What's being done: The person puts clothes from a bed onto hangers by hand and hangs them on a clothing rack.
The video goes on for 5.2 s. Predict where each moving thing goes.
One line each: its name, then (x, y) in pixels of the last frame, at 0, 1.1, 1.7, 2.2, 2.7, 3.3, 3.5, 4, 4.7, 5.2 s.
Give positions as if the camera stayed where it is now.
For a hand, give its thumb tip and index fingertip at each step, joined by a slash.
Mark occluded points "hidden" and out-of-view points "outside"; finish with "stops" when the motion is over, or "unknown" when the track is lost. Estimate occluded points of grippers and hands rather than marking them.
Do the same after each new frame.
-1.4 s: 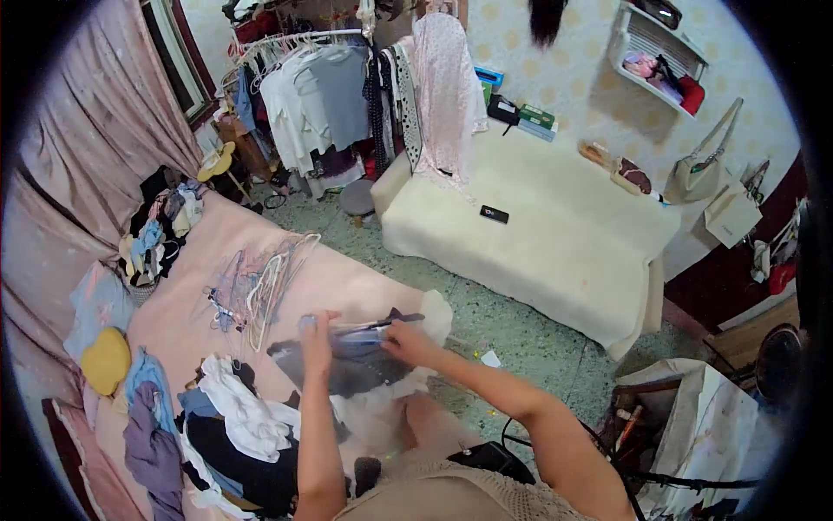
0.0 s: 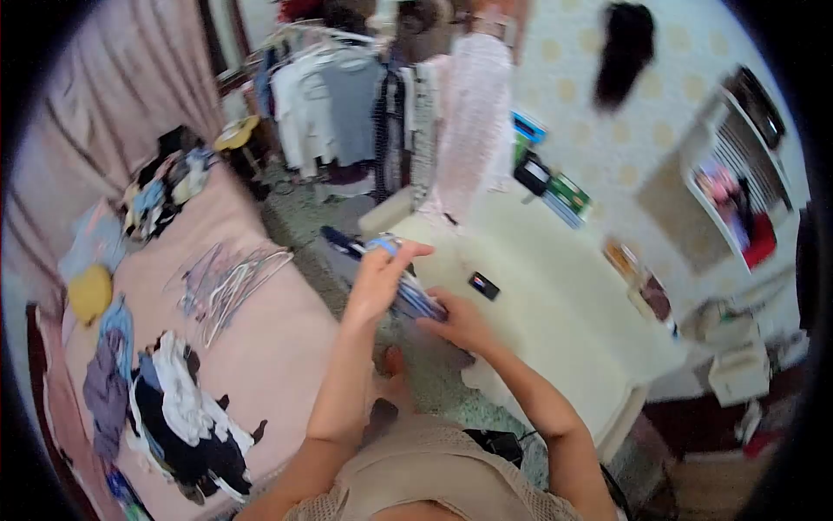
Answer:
bunch of clothes on hangers: (397, 284) (337, 127) (349, 84) (333, 79) (332, 69) (340, 84) (343, 82) (335, 82) (330, 82) (328, 78)
left hand: (411, 247)/(424, 255) (337, 81)/(340, 87) (359, 48)/(363, 54) (352, 43)/(359, 48) (359, 29)/(368, 33) (367, 41)/(361, 43) (362, 47)/(361, 42) (360, 46)/(367, 38) (347, 45)/(356, 37) (349, 45)/(355, 36)
right hand: (421, 323)/(427, 297) (337, 133)/(345, 137) (351, 88)/(357, 94) (357, 82)/(359, 88) (340, 58)/(347, 64) (361, 67)/(364, 73) (365, 67)/(369, 72) (351, 42)/(357, 31) (355, 47)/(359, 33) (359, 48)/(365, 30)

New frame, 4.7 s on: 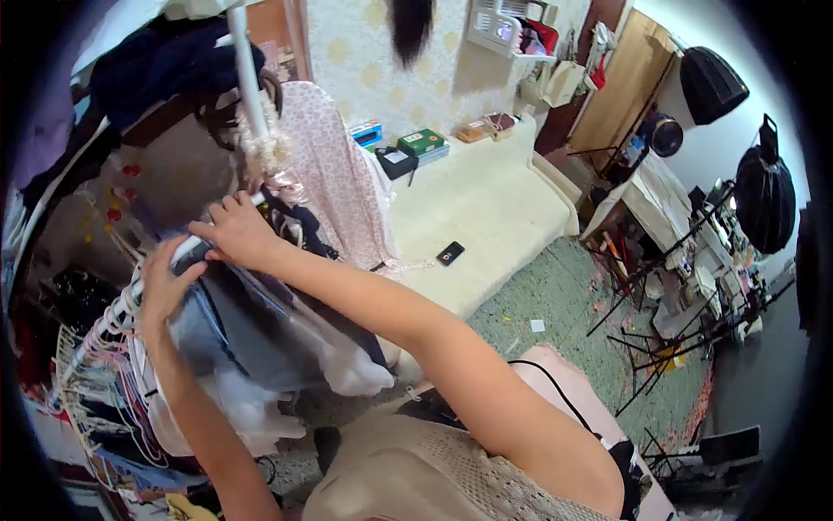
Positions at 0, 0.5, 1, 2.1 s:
bunch of clothes on hangers: (271, 326) (252, 330) (233, 355) (254, 322)
left hand: (195, 265)/(185, 240) (192, 262)/(174, 244) (184, 271)/(156, 252) (196, 276)/(162, 253)
right hand: (212, 252)/(195, 224) (232, 240)/(210, 204) (192, 271)/(161, 241) (202, 267)/(171, 242)

